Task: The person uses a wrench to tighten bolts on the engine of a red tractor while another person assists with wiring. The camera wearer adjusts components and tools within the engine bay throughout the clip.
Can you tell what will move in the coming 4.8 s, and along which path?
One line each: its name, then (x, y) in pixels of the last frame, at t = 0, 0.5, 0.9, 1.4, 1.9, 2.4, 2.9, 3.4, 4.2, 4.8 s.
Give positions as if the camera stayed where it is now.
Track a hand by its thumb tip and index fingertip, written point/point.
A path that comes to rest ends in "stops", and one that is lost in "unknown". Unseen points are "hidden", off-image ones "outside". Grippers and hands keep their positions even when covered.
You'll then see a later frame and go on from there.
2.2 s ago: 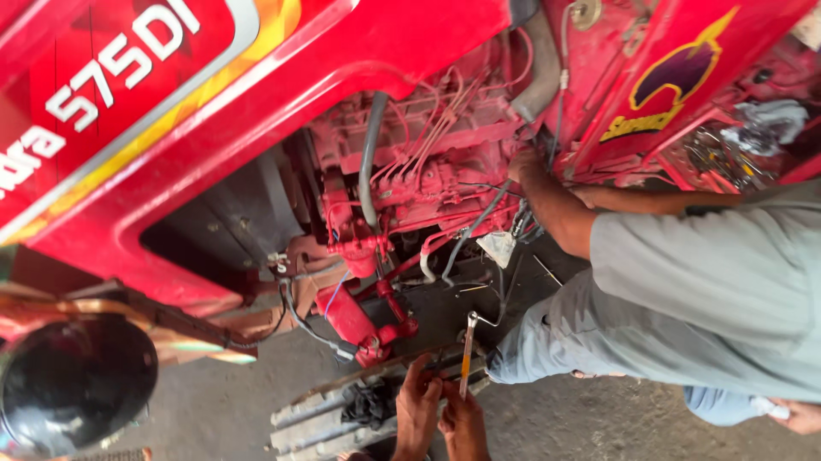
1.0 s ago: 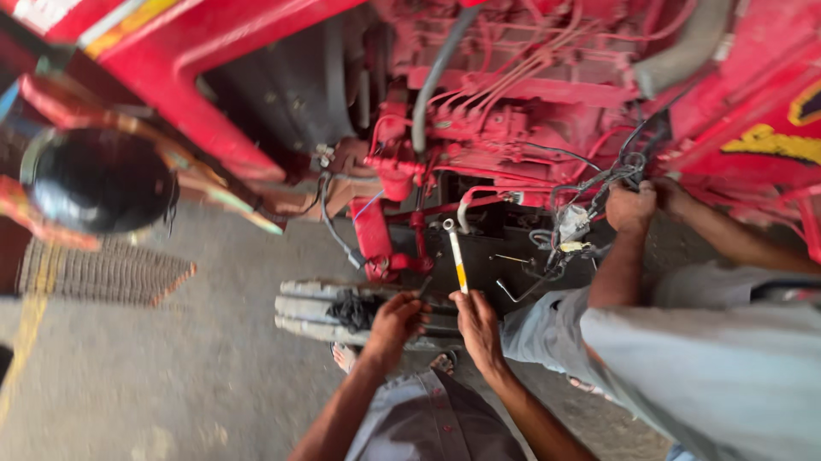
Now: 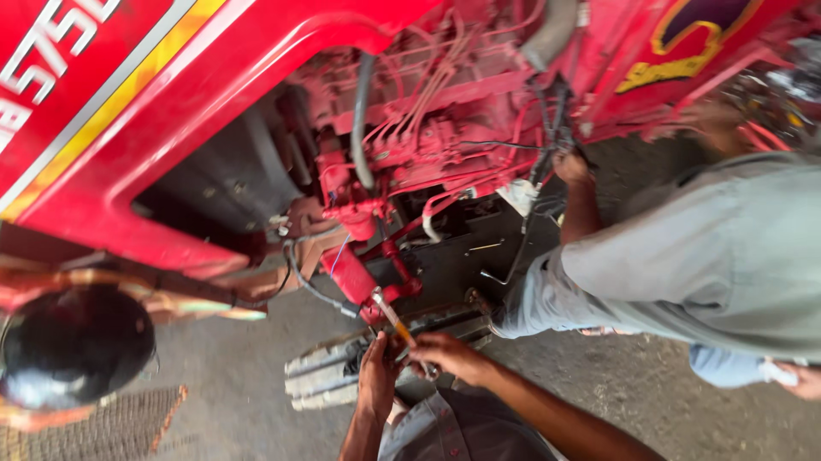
ring wrench with yellow band: (403, 333) (362, 369) (365, 366) (385, 350) (388, 361) (397, 355) (397, 354) (407, 332) (401, 328) (392, 332)
long dark bolts: (373, 333) (365, 336) (358, 339) (350, 342) hidden hidden hidden hidden (387, 341) (381, 331)
left hand: (380, 335)/(395, 339) (363, 345)/(382, 355) (364, 345)/(385, 343) (357, 350)/(376, 343) (389, 340)/(410, 347) (397, 338)/(413, 350) (388, 341)/(411, 341) (371, 338)/(387, 342) (387, 353)/(400, 346) (392, 339)/(401, 329)
right hand: (414, 350)/(413, 359) (391, 372)/(384, 379) (385, 372)/(388, 369) (399, 353)/(395, 358) (402, 374)/(396, 378) (406, 379)/(401, 382) (406, 378)/(403, 372) (412, 348)/(404, 353) (414, 338)/(407, 349) (411, 348)/(402, 341)

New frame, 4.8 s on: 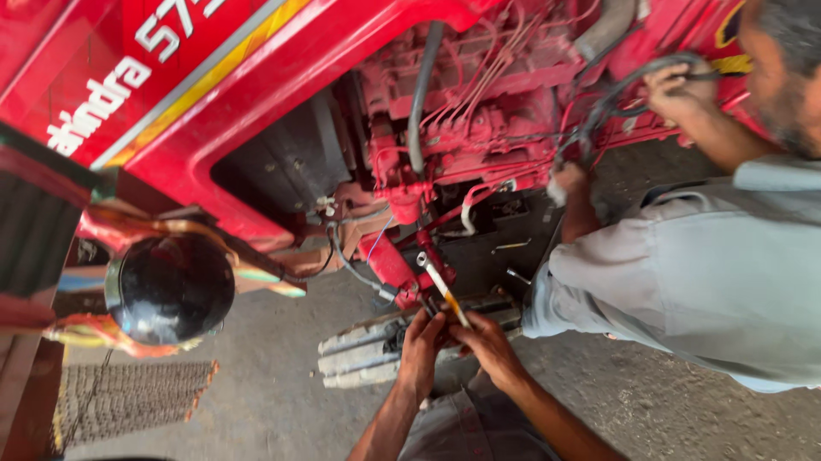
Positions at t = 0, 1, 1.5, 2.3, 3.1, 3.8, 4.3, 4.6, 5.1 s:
ring wrench with yellow band: (452, 301) (417, 327) (419, 318) (424, 300) (424, 300) (424, 300) (424, 300) (424, 300) hidden
long dark bolts: (428, 309) (369, 332) (345, 340) (464, 234) (415, 247) (391, 252) (392, 255) (393, 257) (369, 299)
left hand: (438, 317)/(447, 309) (377, 339)/(382, 326) (351, 348)/(361, 336) (468, 243)/(477, 237) (422, 252)/(432, 249) (395, 257)/(408, 252) (401, 256)/(413, 255) (398, 262)/(405, 273) (408, 212)/(418, 213)
right hand: (455, 328)/(445, 322) (432, 326)/(434, 328) (437, 327)/(434, 321) (515, 250)/(512, 245) (491, 245)/(485, 243) (412, 268)/(407, 265) (432, 260)/(423, 263) (505, 234)/(496, 233) (386, 308)/(388, 309)

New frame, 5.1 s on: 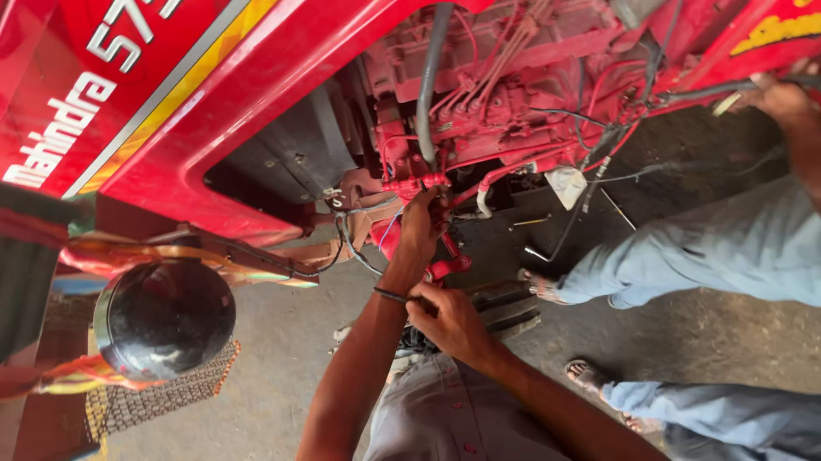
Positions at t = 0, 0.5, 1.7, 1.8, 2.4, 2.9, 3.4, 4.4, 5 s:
black rag: (416, 338) (416, 338) (416, 338) (416, 338) (416, 338) (416, 338) (416, 338) (416, 338) (426, 298)
long dark bolts: (393, 296) (394, 293) (482, 192) (452, 179) (454, 191) (465, 201) (452, 241) (390, 288) (394, 268)
left hand: (431, 191)/(442, 192) (442, 208)/(441, 211) (524, 257)/(530, 237) (546, 285)/(552, 267) (536, 276)/(538, 264) (541, 285)/(537, 276) (451, 247)/(457, 247) (395, 285)/(405, 284) (396, 269)/(408, 264)
right hand: (411, 305)/(413, 305) (407, 310)/(410, 301) (479, 202)/(483, 205) (462, 200)/(467, 202) (458, 214)/(461, 211) (480, 206)/(472, 222) (473, 251)/(465, 261) (448, 338)/(441, 319) (425, 283)/(417, 276)

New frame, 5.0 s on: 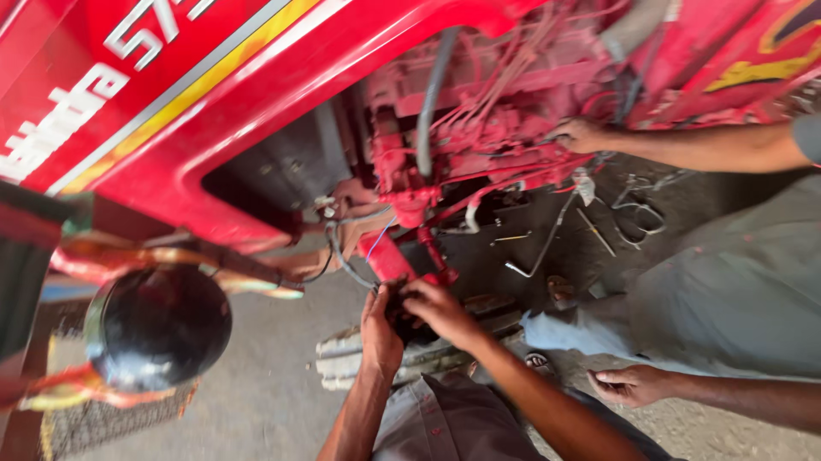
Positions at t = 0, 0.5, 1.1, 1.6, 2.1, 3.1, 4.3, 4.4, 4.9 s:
black rag: (408, 320) (399, 314) (421, 384) (366, 459) outside outside outside outside (460, 438)
long dark bolts: (376, 289) (361, 318) (340, 361) hidden hidden hidden hidden hidden hidden
left hand: (378, 291)/(390, 286) (375, 282)/(387, 280) (347, 355)/(358, 343) outside/(347, 442) outside/(387, 454) outside outside (452, 454)/(464, 451) (444, 403)/(460, 402)
right hand: (407, 306)/(399, 298) (416, 303)/(408, 293) (429, 366)/(419, 359) outside outside outside outside outside (477, 402)/(462, 386)

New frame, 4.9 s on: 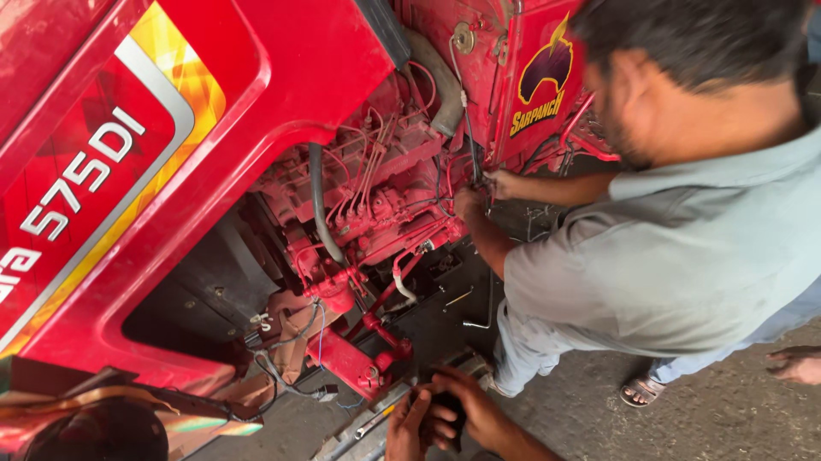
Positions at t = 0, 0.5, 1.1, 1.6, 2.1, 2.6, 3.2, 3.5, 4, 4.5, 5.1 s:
black rag: (444, 415) (455, 397) (431, 367) (411, 388) (407, 391) (440, 366) (419, 390) (433, 399) (485, 382) (455, 377) (415, 374)
left hand: (421, 392)/(437, 389) (405, 371)/(418, 365) (402, 372)/(407, 359) (409, 377)/(416, 365) (402, 380)/(400, 362) (427, 373)/(433, 359) (403, 361)/(408, 346) (421, 365)/(428, 352) (323, 340)/(327, 327) (341, 366)/(348, 366) (402, 359)/(414, 354)
right hand: (444, 380)/(431, 374) (443, 362)/(432, 358) (427, 345)/(417, 329) (420, 380)/(412, 363) (421, 383)/(415, 377) (452, 355)/(437, 335) (427, 405)/(414, 373) (437, 392)/(423, 375) (472, 368)/(471, 358) (448, 367)/(443, 355) (425, 380)/(415, 359)

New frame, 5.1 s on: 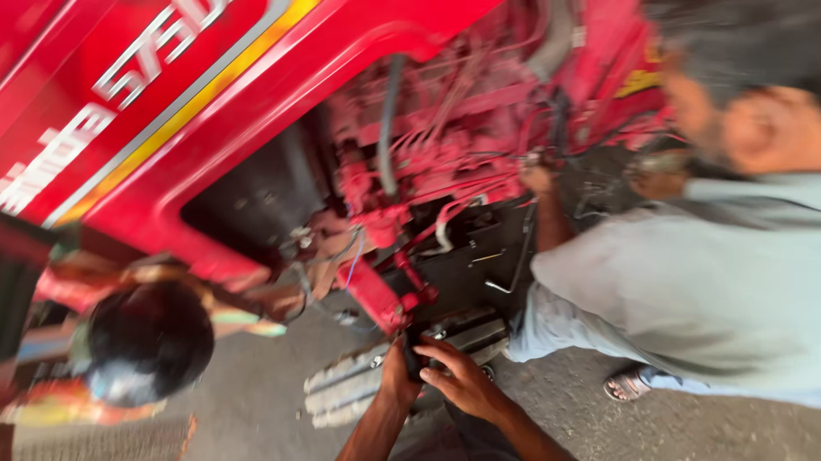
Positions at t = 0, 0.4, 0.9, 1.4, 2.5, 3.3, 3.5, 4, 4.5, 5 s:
black rag: (416, 356) (445, 356) (395, 265) hidden hidden hidden hidden hidden hidden hidden
left hand: (404, 334)/(417, 332) (434, 336)/(441, 322) (389, 235)/(387, 230) (337, 230)/(335, 217) (364, 231)/(365, 224) (367, 231)/(364, 222) (367, 232)/(365, 223) (364, 230)/(369, 222) (346, 228)/(342, 218) (347, 225)/(339, 216)
right hand: (428, 370)/(421, 344) (442, 343)/(433, 346) (414, 306)/(407, 300) (339, 224)/(337, 208) (344, 226)/(339, 213) stops

